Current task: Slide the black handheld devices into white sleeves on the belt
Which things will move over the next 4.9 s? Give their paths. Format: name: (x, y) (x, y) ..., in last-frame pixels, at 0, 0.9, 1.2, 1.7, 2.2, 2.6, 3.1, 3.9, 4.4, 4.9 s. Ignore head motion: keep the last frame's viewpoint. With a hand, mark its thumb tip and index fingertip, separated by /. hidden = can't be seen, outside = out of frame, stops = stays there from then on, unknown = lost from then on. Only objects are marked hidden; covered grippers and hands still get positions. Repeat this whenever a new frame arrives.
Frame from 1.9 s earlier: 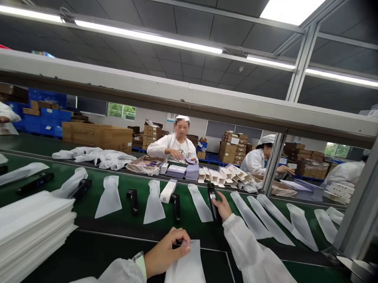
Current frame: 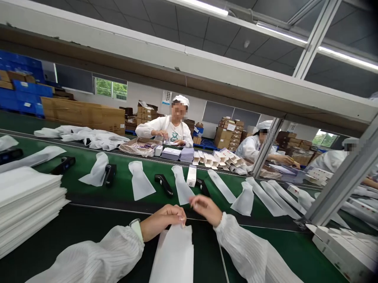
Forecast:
white sleeve: (174, 254) (192, 234) (226, 197) (243, 200) stops
black handheld device: (164, 184) (164, 184) (164, 184) (164, 184) (164, 184) (203, 186) (204, 185) hidden hidden hidden
white sleeve: hidden hidden (176, 255) (175, 262) (177, 256) (176, 252) (188, 249) (233, 188) (241, 191) (241, 191)
black handheld device: (110, 175) (110, 175) (110, 175) (110, 175) (110, 175) (110, 175) (110, 175) (110, 175) (110, 175) (194, 184)
white sleeve: hidden hidden hidden hidden hidden hidden hidden (173, 272) (176, 250) (175, 222)
left hand: (187, 219)/(180, 230) (193, 189)/(192, 196) (183, 249)/(183, 222) (180, 244)/(178, 229) (185, 233)/(181, 230) (188, 226)/(180, 231) (187, 213)/(182, 220) (180, 237)/(179, 226) (176, 223)/(175, 219) (182, 211)/(175, 220)
right hand: (194, 206)/(195, 207) (196, 207)/(188, 209) (230, 169)/(226, 175) (176, 241)/(176, 233) (184, 230)/(185, 229) (203, 193)/(203, 185) (202, 181)/(208, 171) (243, 165)/(237, 167) (178, 218)/(178, 213) (192, 192)/(192, 188)

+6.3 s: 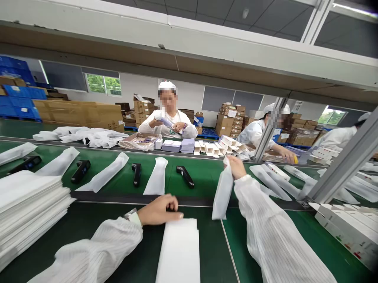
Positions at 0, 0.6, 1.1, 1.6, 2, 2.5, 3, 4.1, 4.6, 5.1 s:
white sleeve: (223, 191) (237, 186) stops
black handheld device: (185, 175) (192, 170) (186, 183) hidden hidden hidden hidden hidden hidden hidden
white sleeve: (180, 252) (181, 245) (177, 242) (191, 213) (216, 189) (226, 183) stops
black handheld device: (136, 174) (136, 174) (136, 174) (136, 174) (136, 174) (176, 170) (144, 190) hidden hidden hidden
white sleeve: hidden hidden hidden (179, 260) (178, 250) (177, 245) (173, 246) (177, 178) (237, 193) (237, 193)
black handheld device: (80, 171) (80, 171) (80, 171) (80, 171) (80, 171) (80, 171) (80, 171) (80, 171) (176, 164) (161, 205)
white sleeve: hidden hidden hidden hidden hidden hidden hidden (171, 227) (171, 243) (176, 259)
left hand: (182, 211)/(180, 206) (179, 211)/(178, 214) (182, 201)/(178, 208) (182, 191)/(183, 187) (182, 218)/(178, 219) (180, 214)/(179, 218) (183, 203)/(175, 208) (181, 216)/(177, 218) (177, 219)/(177, 221) (180, 219)/(178, 222)
right hand: (227, 156)/(224, 163) (191, 176)/(194, 166) (188, 180)/(193, 170) (197, 174)/(191, 180) (219, 165)/(220, 162) (181, 170)/(185, 161) (187, 180)/(187, 174) (186, 167)/(186, 163) (187, 168)/(192, 159) (192, 185)/(204, 164)

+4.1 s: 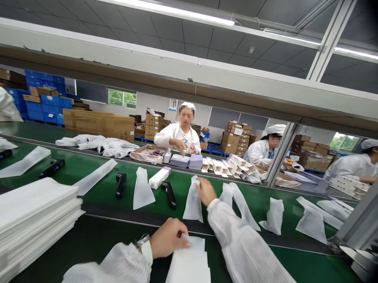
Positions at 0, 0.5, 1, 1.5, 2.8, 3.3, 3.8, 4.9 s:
white sleeve: (193, 200) (267, 229) stops
black handheld device: (169, 193) (199, 184) (209, 206) (196, 220) hidden hidden hidden hidden
white sleeve: (188, 261) outside outside (201, 267) (353, 255) stops
black handheld device: (120, 184) (120, 184) (120, 184) (120, 184) (120, 184) (120, 184) (120, 184) (202, 211)
white sleeve: hidden hidden hidden hidden outside (190, 269) (181, 260) outside
left hand: (192, 245)/(188, 248) (188, 249)/(188, 251) (191, 250)/(189, 253) (196, 224)/(188, 232) (199, 247)/(204, 248) (195, 247)/(193, 249) (189, 249)/(193, 246) (192, 245)/(187, 245)
right hand: (196, 186)/(196, 181) (199, 188)/(203, 178) (207, 209)/(217, 185) (199, 215)/(195, 219) unknown

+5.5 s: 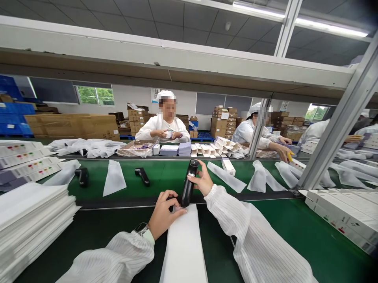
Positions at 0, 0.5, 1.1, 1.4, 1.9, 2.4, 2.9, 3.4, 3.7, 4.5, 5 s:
white sleeve: (184, 242) (179, 219) (206, 179) (251, 176) stops
black handheld device: (142, 175) (142, 175) (142, 175) (142, 175) (178, 164) (173, 180) (179, 183) (201, 187) (215, 191) hidden hidden
white sleeve: hidden hidden (182, 220) (180, 219) (182, 235) (183, 237) (182, 240) (187, 244) (197, 232) (221, 175) (221, 179)
black handheld device: (82, 176) (82, 176) (82, 176) (82, 176) (82, 176) (82, 176) (82, 176) (82, 176) (82, 176) (82, 176) (167, 170)
left hand: (185, 209)/(177, 211) (183, 181)/(180, 189) (184, 214)/(182, 213) (182, 215)/(181, 213) (182, 205)/(180, 207) (183, 208)/(184, 209) (183, 211)/(182, 214) (187, 209)/(180, 213) (190, 191)/(184, 195) (187, 213)/(183, 211) (184, 207)/(180, 207)
right hand: (187, 176)/(194, 162) (185, 179)/(186, 192) (217, 160)/(216, 160) (187, 170)/(185, 164) (186, 172)/(193, 163) (191, 183)/(200, 163) (193, 181)/(202, 166) (191, 179)/(195, 167) (191, 178)/(185, 186) (227, 159)/(225, 160) (172, 182)/(172, 175)

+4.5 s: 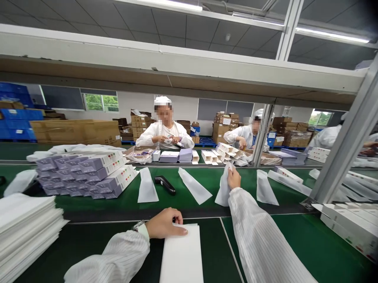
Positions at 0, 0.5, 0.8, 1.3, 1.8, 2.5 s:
white sleeve: (224, 186) (225, 195) stops
black handheld device: (165, 185) (168, 181) (190, 169) (187, 194) (177, 197) hidden
white sleeve: (182, 253) (183, 257) (182, 261) (183, 269) (189, 253) (214, 186)
left hand: (186, 231)/(182, 228) (183, 224)/(179, 223) (183, 220)/(181, 223) (184, 229)/(180, 227) (187, 209)/(179, 213) (185, 209)/(186, 205)
right hand: (230, 168)/(228, 169) (171, 193)/(172, 184) (191, 172)/(196, 165) (189, 188)/(206, 166) (187, 187)/(188, 190) (212, 180)/(217, 174)

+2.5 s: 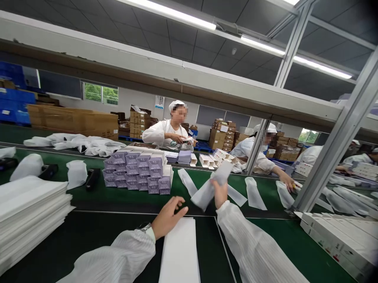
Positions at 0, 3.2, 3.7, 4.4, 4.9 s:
black handheld device: (93, 179) (93, 179) (93, 179) (170, 175) (192, 171)
left hand: (186, 205)/(186, 202) (181, 218)/(179, 217) (182, 224)/(179, 224) (179, 225)/(170, 235) (177, 219)/(172, 228)

